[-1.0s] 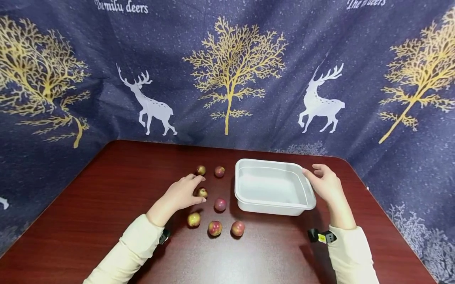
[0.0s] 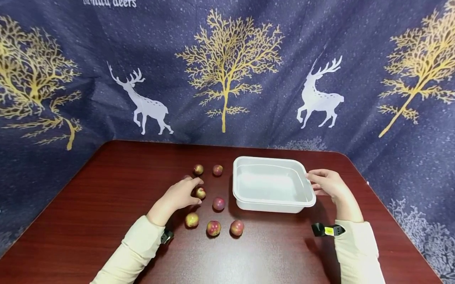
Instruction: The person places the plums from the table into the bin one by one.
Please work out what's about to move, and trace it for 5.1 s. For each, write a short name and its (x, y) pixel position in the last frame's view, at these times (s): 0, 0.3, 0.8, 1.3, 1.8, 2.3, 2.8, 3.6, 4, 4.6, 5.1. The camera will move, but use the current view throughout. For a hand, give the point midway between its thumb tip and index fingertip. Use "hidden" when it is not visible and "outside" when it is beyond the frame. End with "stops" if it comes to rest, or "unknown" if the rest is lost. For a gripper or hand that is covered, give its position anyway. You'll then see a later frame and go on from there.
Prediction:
red and yellow plum: (200, 193) (200, 193) (201, 193) (202, 190) (202, 186) (205, 186) (208, 185) (214, 184) (222, 177) (233, 171) (249, 171)
left hand: (201, 193) (202, 193) (203, 192) (204, 190) (204, 186) (206, 185) (207, 182) (209, 180) (217, 173) (229, 168) (245, 167)

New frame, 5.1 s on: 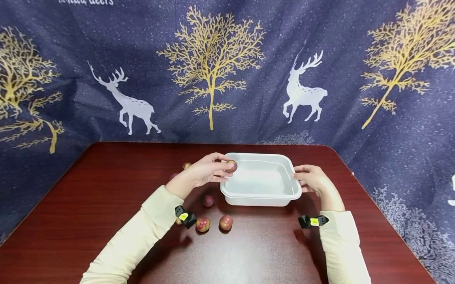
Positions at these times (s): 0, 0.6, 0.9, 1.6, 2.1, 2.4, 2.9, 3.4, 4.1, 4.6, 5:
red and yellow plum: (231, 166) (243, 169) (247, 171) (258, 177) (260, 181) (281, 191) stops
left hand: (231, 163) (241, 166) (246, 168) (257, 176) (259, 180) (259, 180) (259, 176) (255, 171) (251, 195) (241, 212) (233, 221)

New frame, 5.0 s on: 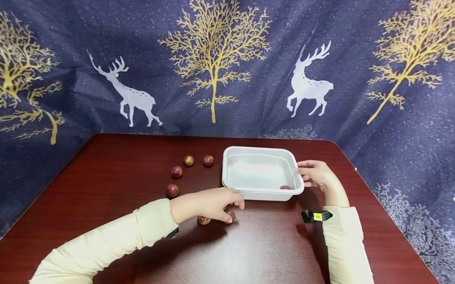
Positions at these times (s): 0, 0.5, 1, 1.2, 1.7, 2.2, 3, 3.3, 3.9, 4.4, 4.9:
red and yellow plum: (229, 215) (229, 215) (229, 216) (229, 217) (233, 220) (240, 212) (247, 183) (251, 174) (254, 165) (258, 168) (261, 174)
left hand: (235, 216) (231, 220) (232, 221) (232, 221) (236, 219) (241, 207) (245, 176) (249, 168) (250, 160) (256, 163) (260, 169)

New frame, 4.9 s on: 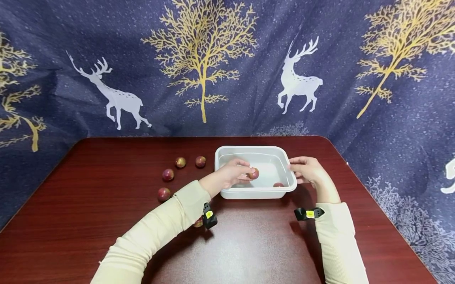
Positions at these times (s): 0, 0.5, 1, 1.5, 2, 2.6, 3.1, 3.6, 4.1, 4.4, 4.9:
red and yellow plum: (253, 174) (252, 176) (254, 180) (266, 186) stops
left hand: (252, 169) (254, 174) (252, 175) (251, 171) (250, 165) (245, 160) (238, 161) (231, 164) (222, 181) (218, 191) (211, 208)

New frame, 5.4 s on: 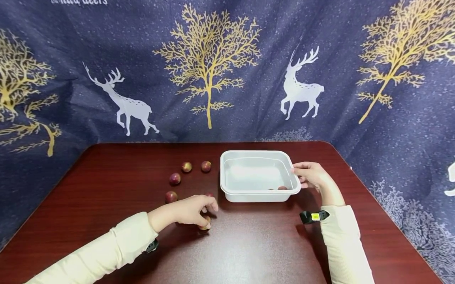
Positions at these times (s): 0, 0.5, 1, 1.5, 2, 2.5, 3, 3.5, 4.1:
red and yellow plum: (204, 223) (205, 222) (207, 222) (211, 218) (214, 212) (217, 209) (217, 205) (215, 195) (220, 183)
left hand: (211, 220) (207, 225) (208, 225) (214, 219) (215, 213) (217, 209) (217, 205) (214, 195) (221, 181)

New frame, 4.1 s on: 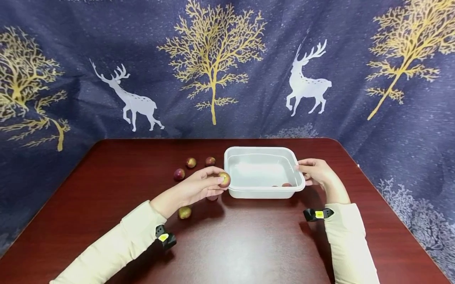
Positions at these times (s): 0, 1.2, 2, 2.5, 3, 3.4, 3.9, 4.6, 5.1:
red and yellow plum: (224, 180) (245, 166) (248, 160) (248, 158) (248, 160) (252, 160) (257, 164) (261, 175) (261, 175)
left hand: (224, 178) (243, 165) (247, 157) (253, 160) (257, 162) (260, 163) (262, 167) (261, 166) (261, 159)

